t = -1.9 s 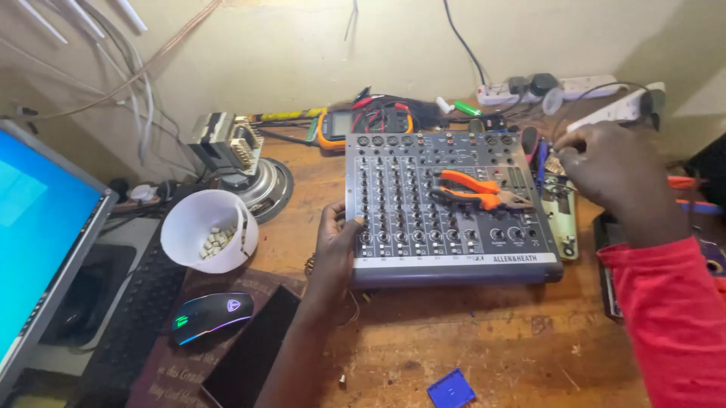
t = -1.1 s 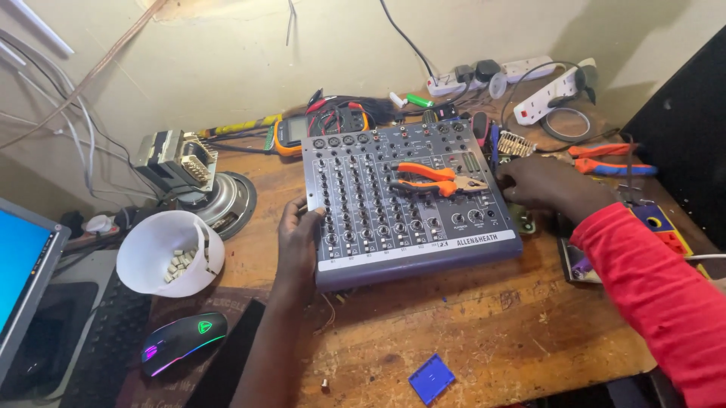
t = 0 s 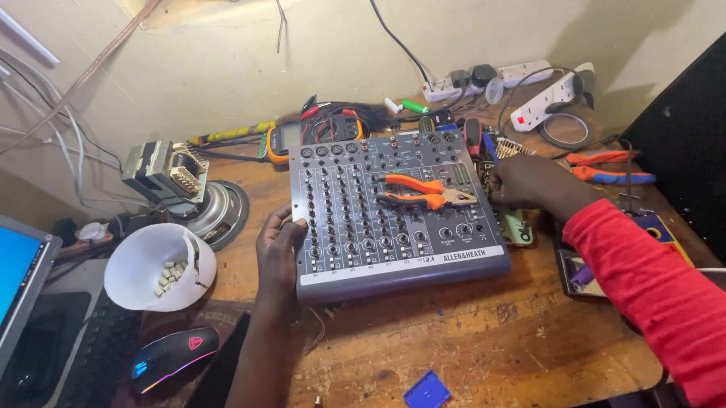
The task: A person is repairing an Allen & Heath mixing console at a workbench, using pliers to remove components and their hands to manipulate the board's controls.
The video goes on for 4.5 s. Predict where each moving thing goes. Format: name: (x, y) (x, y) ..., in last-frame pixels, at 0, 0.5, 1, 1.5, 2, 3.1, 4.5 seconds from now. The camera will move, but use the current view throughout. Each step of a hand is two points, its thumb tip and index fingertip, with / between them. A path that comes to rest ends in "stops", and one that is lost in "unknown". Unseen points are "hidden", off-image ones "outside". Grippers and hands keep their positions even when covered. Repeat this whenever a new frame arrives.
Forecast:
small metal nut: hidden hidden (481, 166) (311, 195) (300, 211) stops
left hand: (303, 223)/(301, 204) (303, 222)/(301, 203) (301, 222)/(300, 207) (302, 219)/(300, 202) (301, 217)/(301, 199) (300, 209)/(297, 200) (298, 207)/(300, 202)
right hand: (487, 199)/(500, 197) (492, 191)/(498, 194) (498, 162)/(504, 163) (316, 193)/(307, 191) (305, 206)/(295, 207) (319, 205)/(310, 208) (319, 207)/(309, 209)

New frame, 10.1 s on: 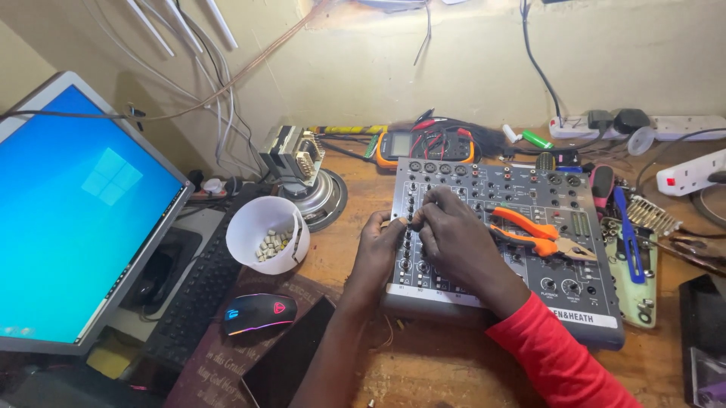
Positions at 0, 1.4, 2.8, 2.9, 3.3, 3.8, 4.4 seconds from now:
small metal nut: hidden hidden (537, 175) (481, 176) (401, 212) stops
left hand: (407, 221)/(408, 217) (407, 219)/(407, 222) (403, 212)/(403, 206) (408, 213)/(405, 203) (398, 216)/(399, 198) stops
right hand: (427, 224)/(420, 229) (617, 256)/(620, 255) (535, 187)/(539, 175) (487, 184)/(480, 169) (408, 211)/(400, 207) (408, 216)/(403, 212) (415, 211)/(411, 211)

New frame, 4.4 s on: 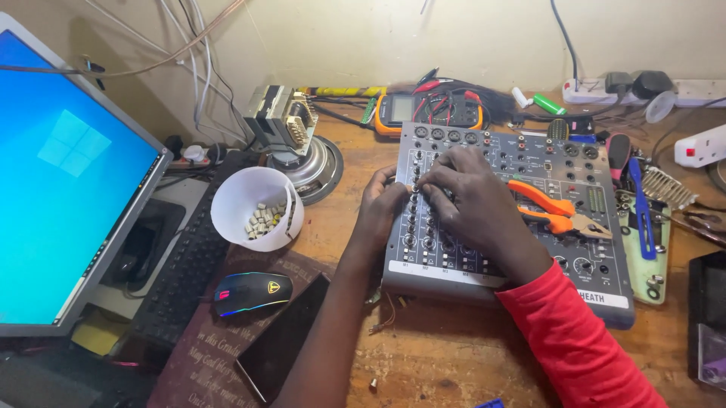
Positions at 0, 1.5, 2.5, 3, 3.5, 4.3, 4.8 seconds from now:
left hand: (414, 193)/(410, 170) (417, 177)/(412, 165) (417, 179)/(416, 166) (415, 184)/(416, 169) (420, 187)/(420, 171) (418, 190)/(419, 174) (409, 187)/(417, 171)

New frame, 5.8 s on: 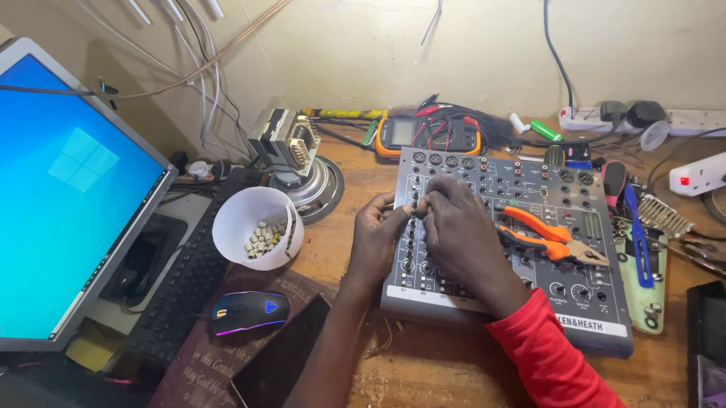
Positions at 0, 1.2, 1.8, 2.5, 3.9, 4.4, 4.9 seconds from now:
small metal nut: hidden hidden hidden hidden (503, 198) (415, 207) (415, 206)
left hand: (412, 210)/(410, 196) (410, 210)/(412, 199) (406, 211)/(408, 195) (405, 212)/(408, 196) (418, 213)/(413, 199) (419, 208)/(424, 205) (407, 204)/(417, 201)
right hand: (431, 210)/(422, 221) (637, 266)/(616, 254) (612, 271)/(613, 272) (605, 269)/(609, 280) (515, 204)/(500, 192) (431, 208)/(421, 211) (435, 194)/(428, 177)

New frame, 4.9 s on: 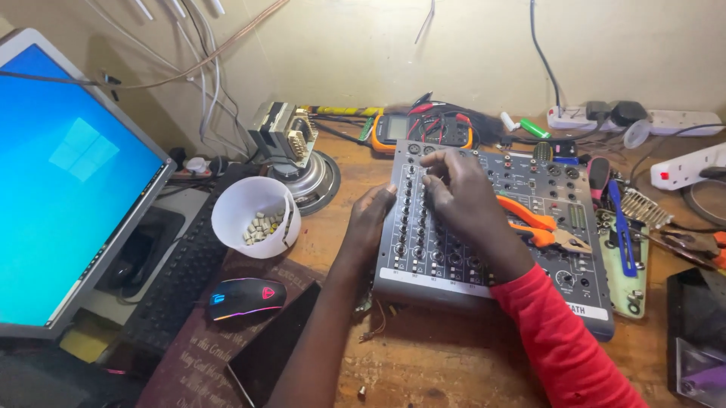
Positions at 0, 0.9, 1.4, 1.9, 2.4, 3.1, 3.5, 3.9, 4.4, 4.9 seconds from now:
left hand: (402, 189)/(412, 187) (410, 192)/(404, 180) (407, 188)/(400, 179) (403, 188)/(400, 181) (412, 187)/(410, 179) (408, 191)/(405, 181) (402, 199)/(409, 187) (401, 197)/(407, 190) (393, 204)/(407, 196) (392, 203)/(408, 193)
right hand: (430, 181)/(423, 166) (426, 191)/(415, 189) (426, 191)/(414, 190) (422, 191)/(414, 190) (421, 194)/(416, 193) (424, 193)/(418, 192) stops

